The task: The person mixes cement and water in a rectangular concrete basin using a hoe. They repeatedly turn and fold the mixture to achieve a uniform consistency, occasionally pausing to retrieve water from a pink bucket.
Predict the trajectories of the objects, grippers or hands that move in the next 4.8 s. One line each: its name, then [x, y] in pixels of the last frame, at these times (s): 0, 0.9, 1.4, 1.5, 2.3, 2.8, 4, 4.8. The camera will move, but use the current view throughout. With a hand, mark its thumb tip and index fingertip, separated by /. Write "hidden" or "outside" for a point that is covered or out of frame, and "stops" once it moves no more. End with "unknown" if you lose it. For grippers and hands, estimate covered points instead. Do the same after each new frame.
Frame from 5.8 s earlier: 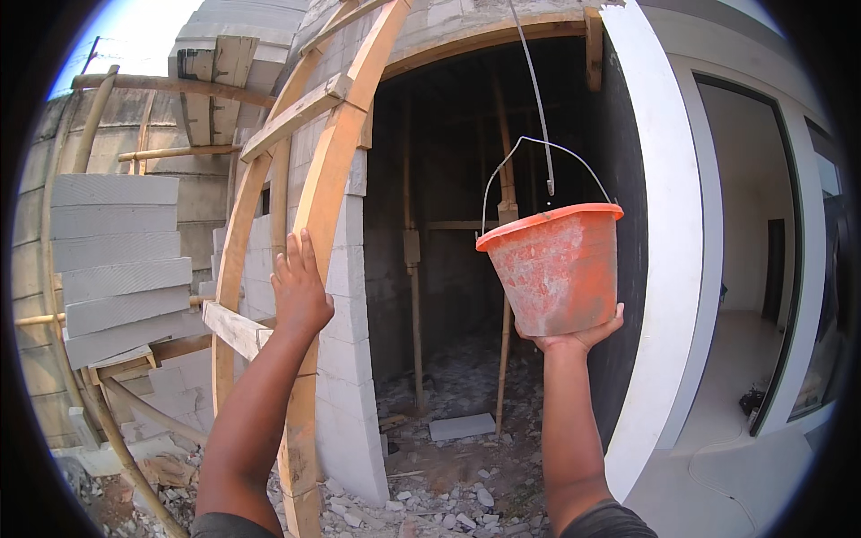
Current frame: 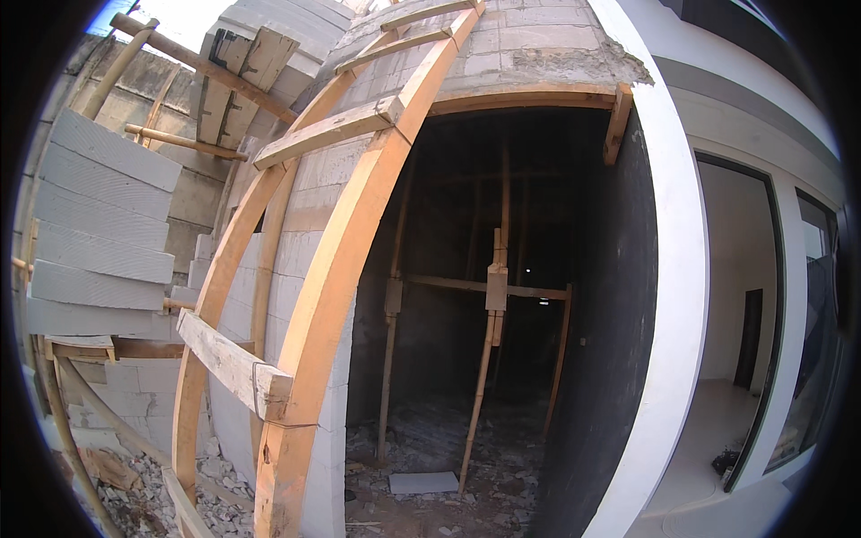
faded pale pink mortar bucket: hidden [535, 536] [554, 494] [547, 476] [513, 437] hidden hidden hidden
left hand: outside outside/[457, 514] [448, 518]/[492, 486] [449, 503]/[493, 468] [443, 463]/[488, 438] outside unknown

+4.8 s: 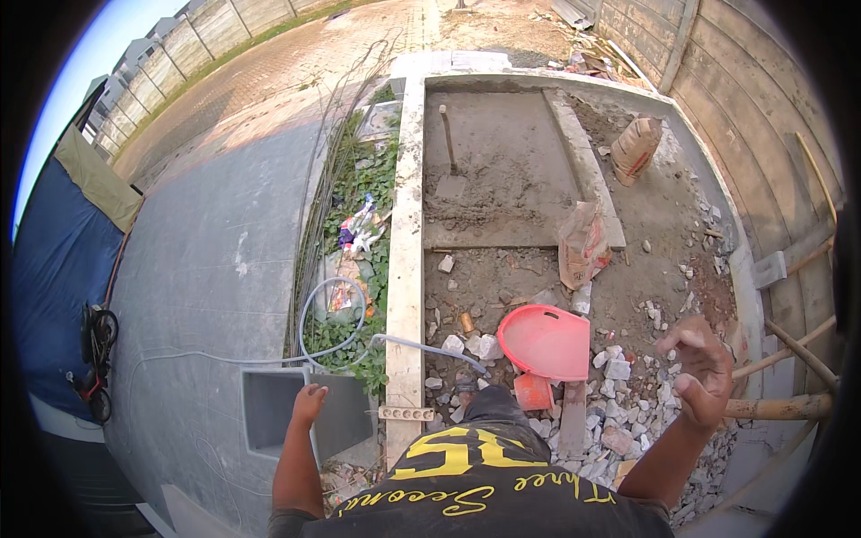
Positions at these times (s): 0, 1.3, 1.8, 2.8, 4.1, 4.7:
left hand: [327, 390]/[321, 388] [224, 223]/[219, 235] [271, 190]/[269, 202] [360, 70]/[389, 75] [462, 106]/[473, 114] [461, 111]/[470, 119]
right hand: [685, 389]/[697, 335] outside outside [379, 89]/[367, 110] [406, 128]/[399, 129] [406, 126]/[399, 129]

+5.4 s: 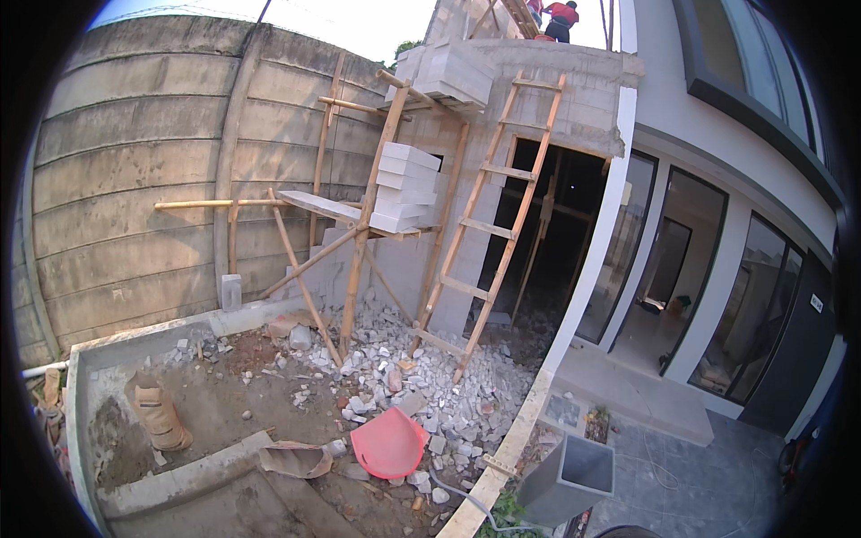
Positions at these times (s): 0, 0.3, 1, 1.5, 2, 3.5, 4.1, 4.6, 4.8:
right hand: outside outside outside outside outside outside [396, 531]/[416, 527] [337, 484]/[336, 480] [336, 473]/[335, 469]

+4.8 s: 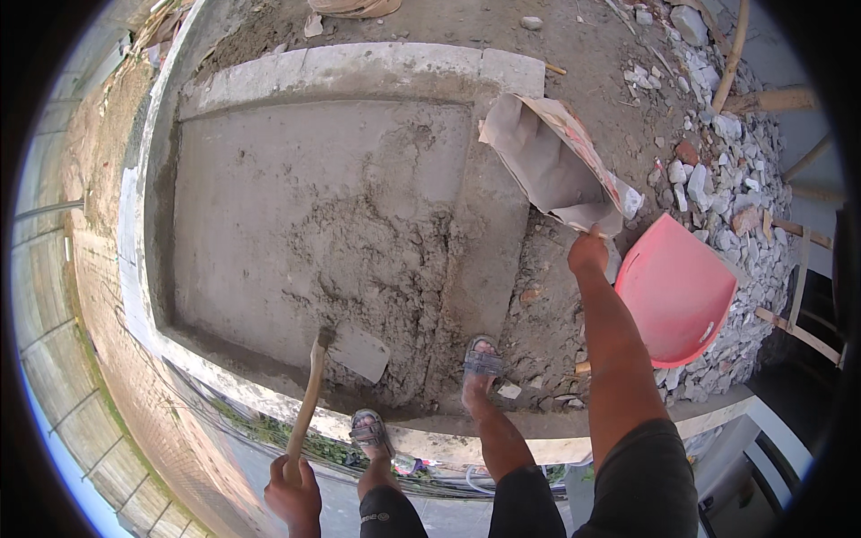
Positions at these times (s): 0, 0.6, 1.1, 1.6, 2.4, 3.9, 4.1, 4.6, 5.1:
wooden-handled hoe: [309, 397] [312, 410] [342, 405] [375, 379] [465, 325] [335, 438] [378, 406] [471, 402] [450, 448]
empty brown paper cement bag: [552, 164] [696, 117] [640, 159] stops
left hand: [298, 465]/[286, 465] [339, 478]/[320, 467] [426, 523]/[390, 499] [431, 525]/[417, 518] [453, 466]/[440, 445] [262, 509]/[255, 500] [308, 490]/[304, 480] [422, 520]/[418, 506] outside
right hand: [574, 245]/[580, 234] [690, 154]/[713, 152] [334, 426]/[363, 408] [359, 426]/[371, 430] [472, 290]/[481, 288] [306, 442]/[317, 441] [357, 404]/[368, 402] [476, 383]/[481, 384] [450, 437]/[462, 433]

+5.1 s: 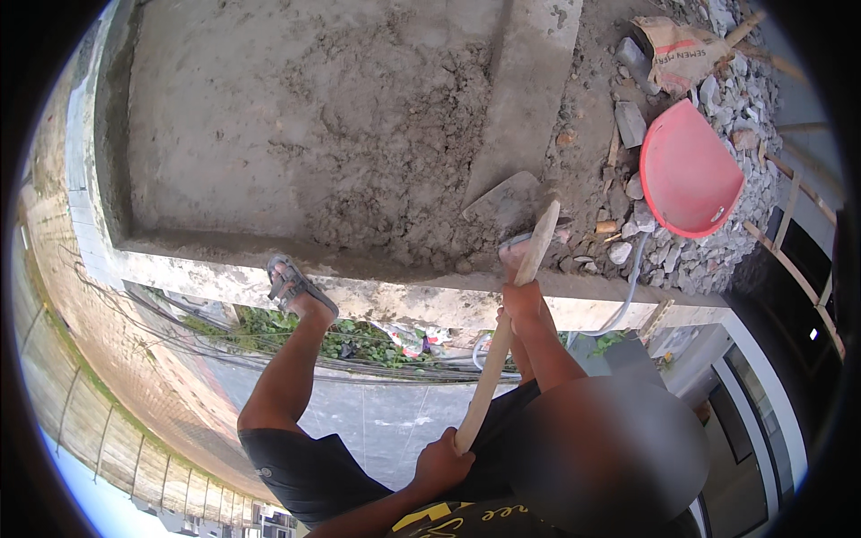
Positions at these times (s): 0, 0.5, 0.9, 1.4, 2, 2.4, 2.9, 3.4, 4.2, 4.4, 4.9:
wooden-handled hoe: [515, 296] [479, 311] [380, 331] [458, 121] [431, 210] [363, 258] [387, 160] [374, 144] [299, 41] [316, 66] [409, 214]
left hand: [471, 455]/[455, 443] [461, 471]/[443, 461] [306, 471]/[299, 453] [438, 288]/[425, 264] [420, 370]/[407, 360] [315, 426]/[308, 415] [329, 333]/[323, 320] [401, 302]/[393, 295] [330, 150]/[317, 142] [330, 188]/[322, 181] [444, 385]/[432, 379]
right hand: [506, 287]/[515, 283] [468, 301]/[483, 293] [373, 315]/[397, 312] [450, 82]/[475, 78] [426, 187]/[446, 176] [342, 266]/[364, 256] [349, 165]/[372, 156] [369, 128]/[392, 112] [295, 31]/[308, 28] [315, 63]/[319, 65] [398, 247]/[409, 229]

